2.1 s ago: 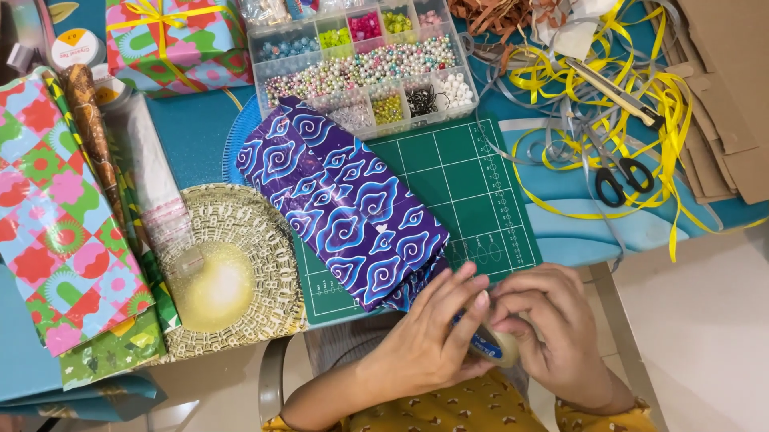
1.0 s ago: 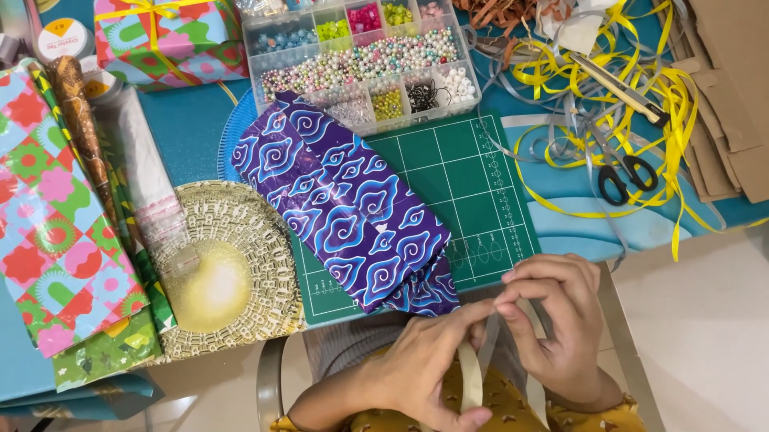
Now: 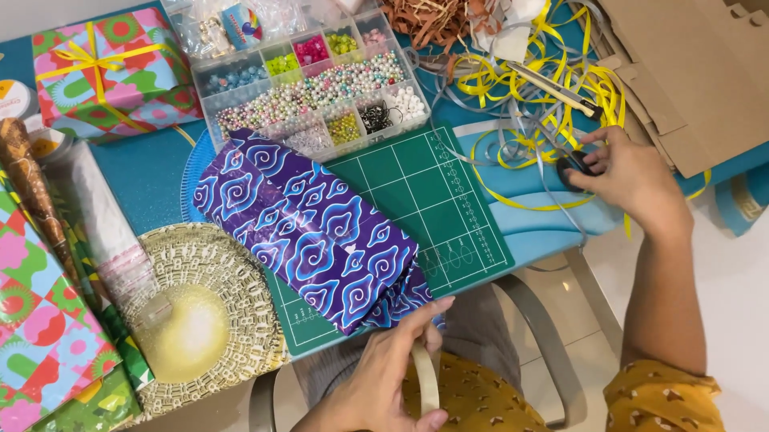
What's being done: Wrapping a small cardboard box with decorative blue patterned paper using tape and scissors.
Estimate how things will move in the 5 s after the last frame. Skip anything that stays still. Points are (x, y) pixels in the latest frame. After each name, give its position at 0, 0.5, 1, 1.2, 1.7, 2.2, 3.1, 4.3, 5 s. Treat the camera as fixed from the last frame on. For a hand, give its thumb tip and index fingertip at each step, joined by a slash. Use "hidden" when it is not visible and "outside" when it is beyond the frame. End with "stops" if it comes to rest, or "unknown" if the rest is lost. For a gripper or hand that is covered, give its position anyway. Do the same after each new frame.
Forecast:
roll of clear tape: (425, 384) (427, 380) (431, 387) (432, 387) (428, 383) (429, 375) (570, 149) stops
black-handled scissors: (570, 158) (606, 239) (508, 335) (500, 337) (514, 336) (529, 167) (517, 173) stops
left hand: (448, 410)/(445, 297) (439, 405)/(436, 295) (442, 408)/(438, 296) (444, 409)/(441, 298) (441, 402)/(435, 293) (460, 413)/(405, 303) (469, 338)/(464, 295) (373, 307)/(389, 274) (397, 320)/(386, 272)
right hand: (567, 178)/(583, 145) (607, 268)/(569, 220) (527, 376)/(486, 335) (521, 378)/(479, 337) (517, 343)/(492, 337) (530, 186)/(540, 162) (524, 233)/(513, 211) (438, 369)/(452, 359) (419, 333)/(437, 333)

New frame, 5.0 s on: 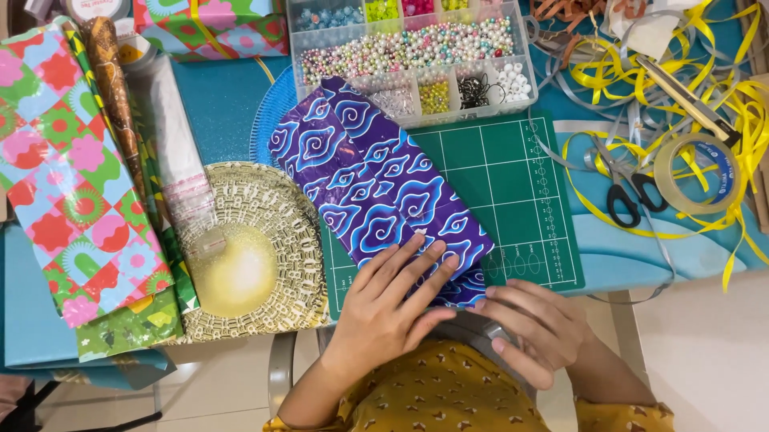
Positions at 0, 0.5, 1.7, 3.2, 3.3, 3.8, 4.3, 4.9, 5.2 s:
box wrapped in blue patterned paper: (379, 192) (374, 192) (409, 196) (404, 194) (403, 194) (404, 193) (406, 196) (435, 244) (428, 239)
left hand: (456, 314)/(456, 261) (449, 283)/(444, 263) (459, 311)/(451, 302) (451, 311)/(456, 304) (454, 311)/(454, 304) (452, 312)/(456, 306) (452, 311)/(457, 305) (400, 363)/(409, 353) (332, 383)/(279, 294)
right hand: (473, 331)/(500, 340) (480, 274)/(456, 266) (464, 302)/(501, 266) (462, 293)/(475, 279) (458, 300)/(475, 279) (464, 278)/(478, 270) (468, 269)/(484, 221) (514, 230)/(524, 186) (535, 217)/(556, 162)

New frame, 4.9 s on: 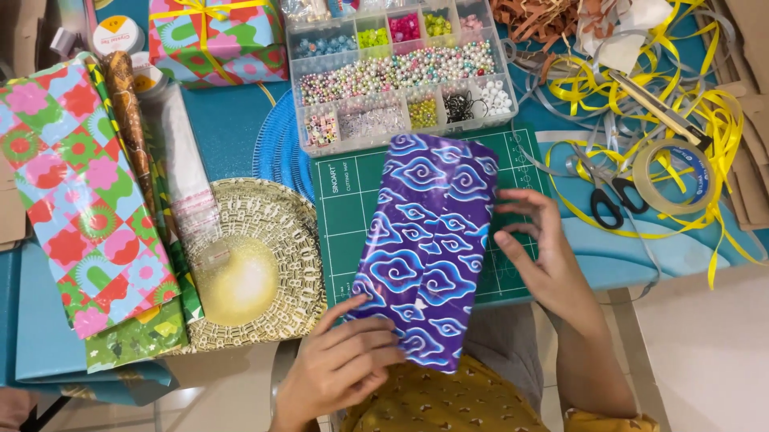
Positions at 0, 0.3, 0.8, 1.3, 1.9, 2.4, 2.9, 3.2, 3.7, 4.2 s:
box wrapped in blue patterned paper: (427, 250) (421, 247) (424, 263) (413, 257) (403, 257) (399, 260) (390, 265) (390, 267) (396, 268) (395, 245)
left hand: (397, 366)/(405, 355) (331, 382)/(281, 299) (335, 287)/(322, 268) (479, 330)/(466, 241) (470, 318)/(464, 260) (455, 317)/(450, 277) (450, 317)/(448, 293) (451, 320)/(445, 302) (467, 328)/(445, 298) (469, 301)/(445, 261)
right hand: (500, 235)/(509, 195) (520, 222)/(537, 171) (515, 284)/(533, 254) (499, 245)/(531, 203) (472, 255)/(500, 223) (510, 280)/(510, 273) (440, 331)/(455, 313) (466, 324)/(469, 309) (503, 292)/(514, 288) (441, 203)/(427, 179)

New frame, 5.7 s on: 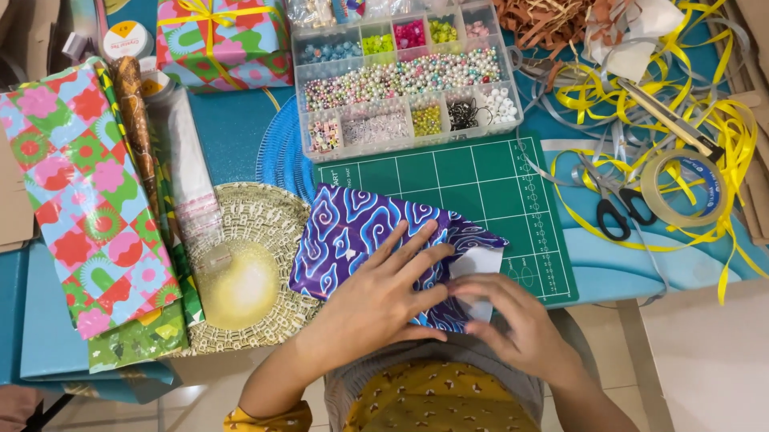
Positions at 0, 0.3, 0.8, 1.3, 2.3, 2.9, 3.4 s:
left hand: (452, 343)/(453, 284) (438, 305)/(429, 296) (446, 303)/(424, 307) (457, 296)/(427, 281) (430, 294)/(428, 267) (429, 294)/(423, 267) (423, 290)/(424, 269)
right hand: (465, 327)/(453, 291) (456, 322)/(455, 308) (453, 277)/(454, 277) (458, 296)/(464, 285) (443, 284)/(446, 274) (446, 309)/(475, 265) (446, 295)/(473, 265)

